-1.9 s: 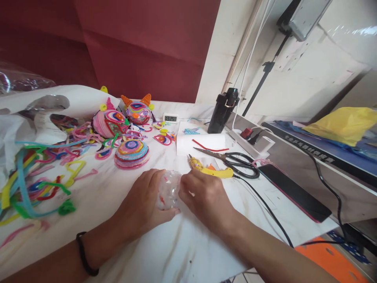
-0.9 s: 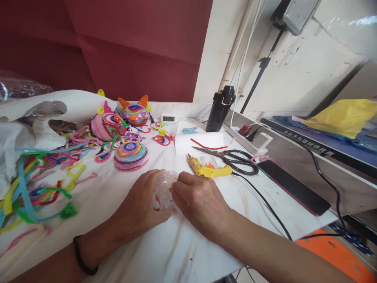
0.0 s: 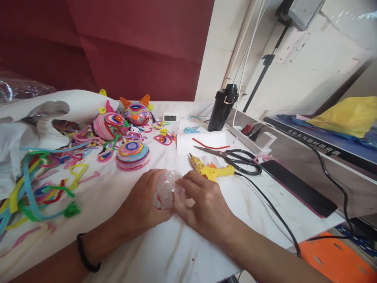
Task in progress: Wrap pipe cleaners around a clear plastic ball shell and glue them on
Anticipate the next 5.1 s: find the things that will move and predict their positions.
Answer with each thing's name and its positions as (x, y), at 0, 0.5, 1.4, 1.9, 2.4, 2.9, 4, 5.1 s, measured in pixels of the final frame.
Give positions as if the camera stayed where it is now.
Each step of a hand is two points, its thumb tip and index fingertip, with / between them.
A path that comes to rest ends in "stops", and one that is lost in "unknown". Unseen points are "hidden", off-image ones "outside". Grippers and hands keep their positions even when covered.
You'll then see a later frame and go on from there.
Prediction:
left hand: (168, 203)/(169, 174) (171, 204)/(168, 174) (169, 207)/(169, 175) (168, 207)/(168, 173) (170, 205)/(168, 173) (167, 206)/(169, 173) (162, 212)/(167, 170) (164, 177)/(164, 186)
right hand: (179, 189)/(176, 193) (183, 197)/(176, 204) (185, 186)/(184, 192) (185, 191)/(182, 199) (180, 203)/(176, 213) (177, 193)/(177, 202) (198, 240)/(183, 248) (225, 214)/(222, 226)

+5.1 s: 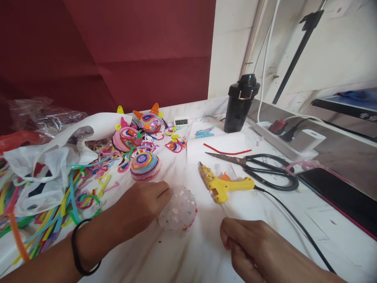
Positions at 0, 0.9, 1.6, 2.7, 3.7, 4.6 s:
left hand: (166, 195)/(169, 202) (167, 197)/(169, 188) (176, 229)/(171, 188) (178, 230)/(176, 191) (169, 212)/(172, 191) (169, 235)/(163, 236)
right hand: (235, 244)/(228, 260) (255, 200)/(260, 213) (206, 207)/(207, 220) (172, 149)/(173, 144) (166, 185)/(162, 176) (185, 217)/(175, 197)

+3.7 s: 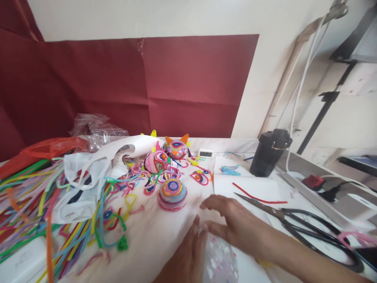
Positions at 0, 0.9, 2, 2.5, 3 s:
clear plastic ball shell: (219, 259) (217, 264) (202, 250) (202, 252) (199, 250)
left hand: (195, 256)/(207, 230) outside unknown
right hand: (208, 222)/(201, 210) (225, 270)/(212, 239) (214, 279)/(207, 237) (212, 276)/(206, 234) (204, 277)/(206, 235)

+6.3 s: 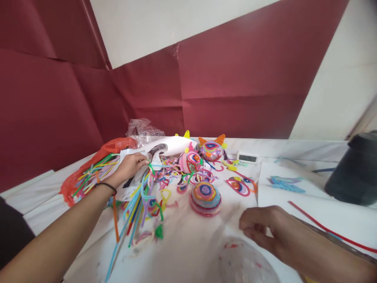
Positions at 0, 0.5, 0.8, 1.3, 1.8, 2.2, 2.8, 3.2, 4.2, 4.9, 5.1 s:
long green pipe cleaner: (151, 167) (144, 170) (138, 168) (139, 166) (141, 168) (151, 172) (167, 189) (175, 193) (183, 227) (190, 220) (188, 233)
light blue pipe cleaner: (160, 167) (158, 168) (149, 164) (145, 183) (155, 191) stops
left hand: (150, 161)/(148, 166) (147, 167)/(147, 169) (139, 168)/(141, 166) (143, 184)/(145, 179) (140, 174)/(140, 179) (140, 174)/(137, 180) (154, 188)/(146, 193) (167, 189)/(167, 196) (172, 218)/(181, 202) (186, 227)/(186, 231) (187, 235)/(188, 245)
right hand: (248, 230)/(254, 242) (161, 187)/(156, 188) (145, 177)/(148, 181) (147, 171)/(147, 171) (160, 172)/(158, 173) (175, 171)/(177, 178) (197, 188)/(191, 188) (199, 190)/(198, 197) (182, 221)/(187, 233) (198, 228)/(192, 221) (190, 238)/(188, 247)

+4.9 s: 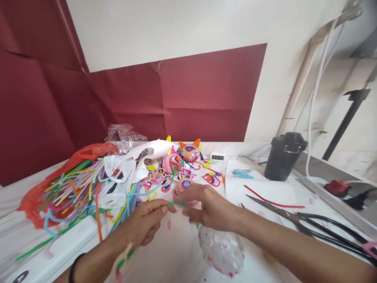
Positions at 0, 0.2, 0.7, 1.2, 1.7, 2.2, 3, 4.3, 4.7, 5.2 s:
long green pipe cleaner: (177, 204) (176, 213) (166, 201) (147, 179) (153, 183) (155, 186) (156, 180) stops
green pipe cleaner with coiled end: (146, 229) (146, 229) (146, 229) (146, 229) (146, 229) (146, 229) (146, 229) (160, 205) (186, 198) (211, 202)
left hand: (174, 207)/(173, 216) (175, 215)/(175, 227) (161, 205)/(162, 213) (149, 189)/(151, 191) (130, 195)/(133, 194) (123, 203)/(132, 202) (128, 218)/(136, 219) (163, 207)/(160, 212) (188, 201)/(184, 208) (210, 208)/(205, 210)
right hand: (183, 210)/(178, 207) (177, 217)/(176, 225) (182, 186)/(181, 195) (152, 167)/(152, 170) (158, 171)/(148, 168) (155, 184)/(151, 187) (147, 211)/(148, 204) (168, 195)/(169, 190) (189, 206)/(190, 212) (218, 208)/(222, 213)

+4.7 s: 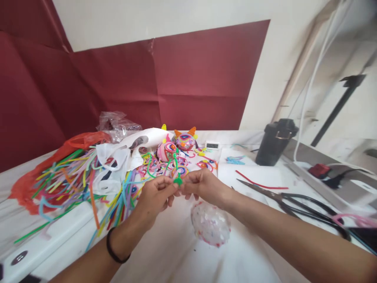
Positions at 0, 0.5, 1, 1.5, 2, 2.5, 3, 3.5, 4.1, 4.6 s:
green pipe cleaner with coiled end: (178, 181) (202, 184) (204, 182) (207, 188) (205, 193) (210, 196) (209, 198) (207, 194) stops
left hand: (180, 184)/(176, 190) (200, 189)/(196, 191) (206, 187)/(201, 192) (209, 195)/(202, 198) (206, 198)/(201, 202) (211, 198)/(203, 205) (210, 203)/(203, 206) (212, 199)/(205, 203) (206, 198)/(205, 207) (209, 200)/(206, 210)
right hand: (180, 188)/(182, 194) (209, 190)/(212, 193) (211, 184)/(212, 185) (214, 190)/(211, 190) (211, 198)/(210, 196) (212, 198)/(215, 192) (216, 197)/(220, 197) (210, 196)/(211, 201) (216, 200)/(211, 204) (216, 198)/(216, 209)

